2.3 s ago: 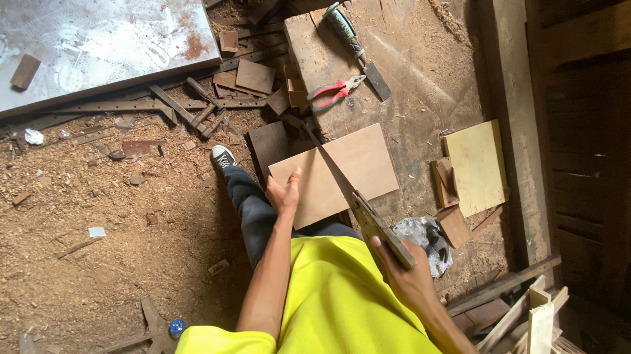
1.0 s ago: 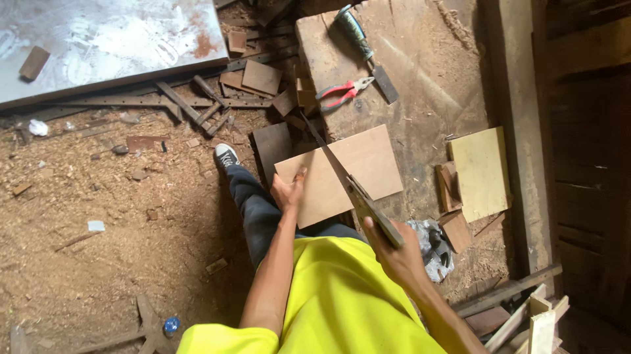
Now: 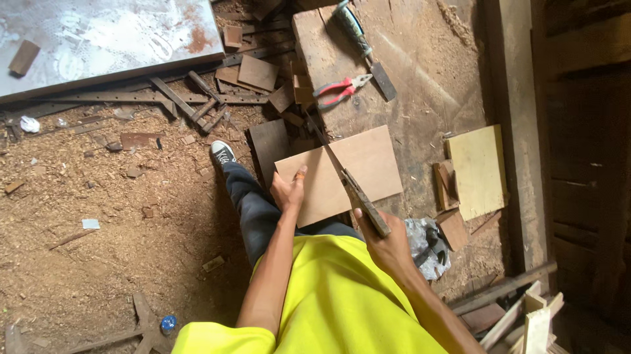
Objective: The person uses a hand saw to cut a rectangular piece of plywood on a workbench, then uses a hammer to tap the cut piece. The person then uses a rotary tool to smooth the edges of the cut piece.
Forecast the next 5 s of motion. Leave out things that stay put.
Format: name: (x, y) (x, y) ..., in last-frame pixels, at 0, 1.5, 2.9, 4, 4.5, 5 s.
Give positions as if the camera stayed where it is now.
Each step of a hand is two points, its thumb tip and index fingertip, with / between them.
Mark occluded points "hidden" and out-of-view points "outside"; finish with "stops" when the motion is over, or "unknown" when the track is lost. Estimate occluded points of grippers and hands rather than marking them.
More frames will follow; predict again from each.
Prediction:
hand saw: (345, 177) (345, 181) (331, 148) (351, 183) (331, 144) (355, 188)
right hand: (358, 210)/(371, 234) (357, 220)/(361, 233) (337, 172)/(342, 190) (364, 224)/(364, 234) (337, 165)/(342, 183) (372, 228)/(372, 241)

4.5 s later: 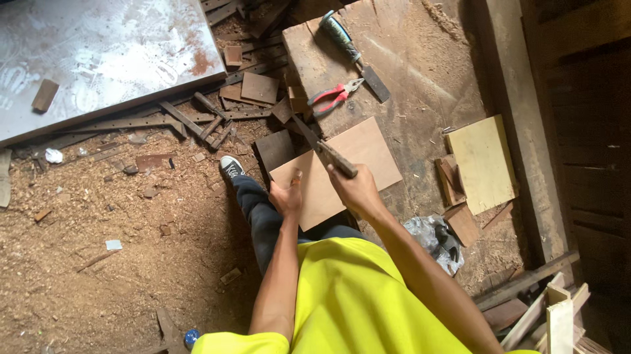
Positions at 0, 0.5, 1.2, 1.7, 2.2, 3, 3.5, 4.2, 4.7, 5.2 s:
hand saw: (321, 149) (350, 190) (352, 187) (350, 183) (327, 152) (335, 164) (321, 146) (322, 149) (351, 193) (351, 189)
right hand: (329, 169)/(337, 187) (370, 227)/(373, 240) (375, 223)/(373, 228) (367, 215)/(372, 230) (333, 154)/(330, 158) (349, 173)/(350, 181) (329, 163)/(331, 175) (331, 164)/(333, 177) (366, 224)/(368, 233) (368, 216)/(369, 226)

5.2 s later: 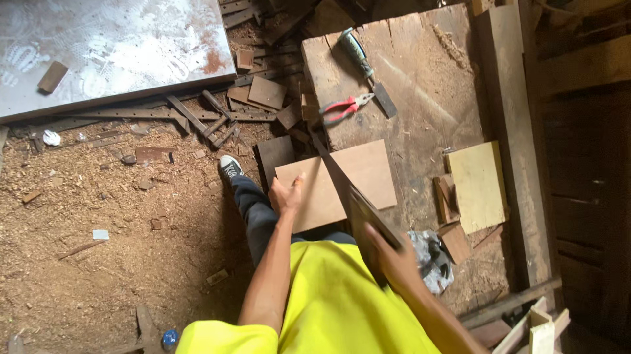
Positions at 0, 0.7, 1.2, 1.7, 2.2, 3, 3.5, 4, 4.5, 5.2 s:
hand saw: (355, 204) (355, 195) (327, 154) (343, 176) (366, 213) (360, 205) (344, 186) (332, 163) (339, 183) (337, 178)
right hand: (370, 231)/(369, 241) (369, 221)/(369, 226) (327, 164)/(332, 182) (356, 188)/(360, 182) (377, 233)/(374, 239) (376, 227)/(372, 231) (351, 213)/(350, 229) (338, 169)/(340, 180) (346, 213)/(350, 230) (344, 207)/(355, 228)

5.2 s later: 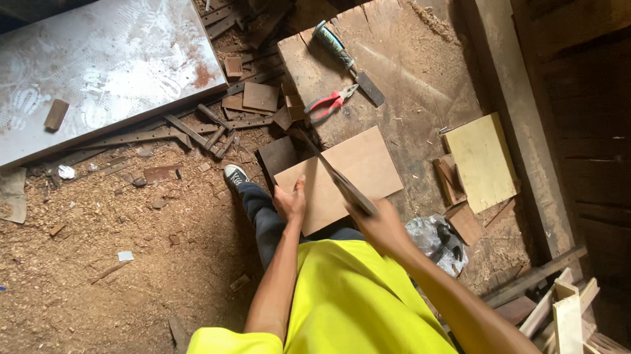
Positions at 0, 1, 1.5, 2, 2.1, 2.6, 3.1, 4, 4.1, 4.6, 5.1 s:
hand saw: (337, 177) (319, 158) (314, 162) (356, 204) (341, 187) (353, 200) (320, 164) (354, 198) (350, 194) (347, 184) (319, 153)
left hand: (303, 176)/(286, 187) (301, 177)/(286, 187) (300, 181)/(284, 185) (303, 180)/(289, 187) (308, 184)/(290, 189) (315, 194)/(292, 187) stops
right hand: (348, 205)/(362, 225) (319, 174)/(332, 196) (318, 184)/(325, 197) (365, 236)/(376, 252) (350, 214)/(364, 234) (364, 234)/(378, 252) (322, 190)/(328, 203) (368, 234)/(381, 250) (364, 229)/(379, 245) (363, 221)/(369, 233) (321, 173)/(332, 189)

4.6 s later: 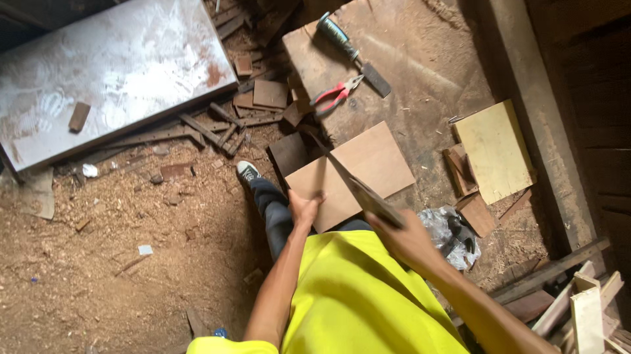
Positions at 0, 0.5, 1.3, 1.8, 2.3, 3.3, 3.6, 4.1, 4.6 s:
hand saw: (355, 184) (313, 158) (296, 180) (296, 172) (332, 212) (294, 167) (319, 209) (302, 170) (316, 198)
left hand: (324, 197)/(302, 192) (327, 194)/(305, 189) (336, 193)/(313, 187) stops
right hand: (371, 220)/(377, 233) (330, 174)/(340, 190) (347, 186)/(360, 202) (345, 180)/(355, 194) (401, 232)/(405, 238) (336, 163)/(348, 180) (390, 221)/(392, 222) (342, 158)/(344, 169) (378, 196)/(378, 195)

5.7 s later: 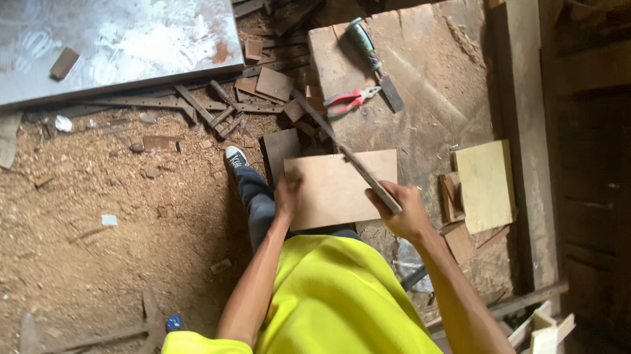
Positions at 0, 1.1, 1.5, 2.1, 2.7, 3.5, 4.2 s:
light brown plywood rectangle: (341, 190) (320, 181) (333, 168) (407, 212) (400, 218) (430, 189) (437, 192)
hand saw: (353, 160) (471, 195) (490, 201) (512, 209) stops
black-handled hammer: (419, 273) (419, 273) (419, 273) (419, 273) (431, 270) (498, 245) (511, 228)
left hand: (302, 178)/(295, 174) (279, 153)/(275, 153) (289, 133)/(288, 134) (407, 166)/(391, 162) (408, 178)/(403, 175) (414, 148)/(425, 143) (418, 150)/(423, 148)
right hand: (371, 195)/(371, 193) (410, 235)/(421, 219) (425, 226)/(427, 213) (429, 238)/(436, 239) (388, 274)/(390, 281) (443, 246)/(434, 245) (450, 242)/(439, 247)

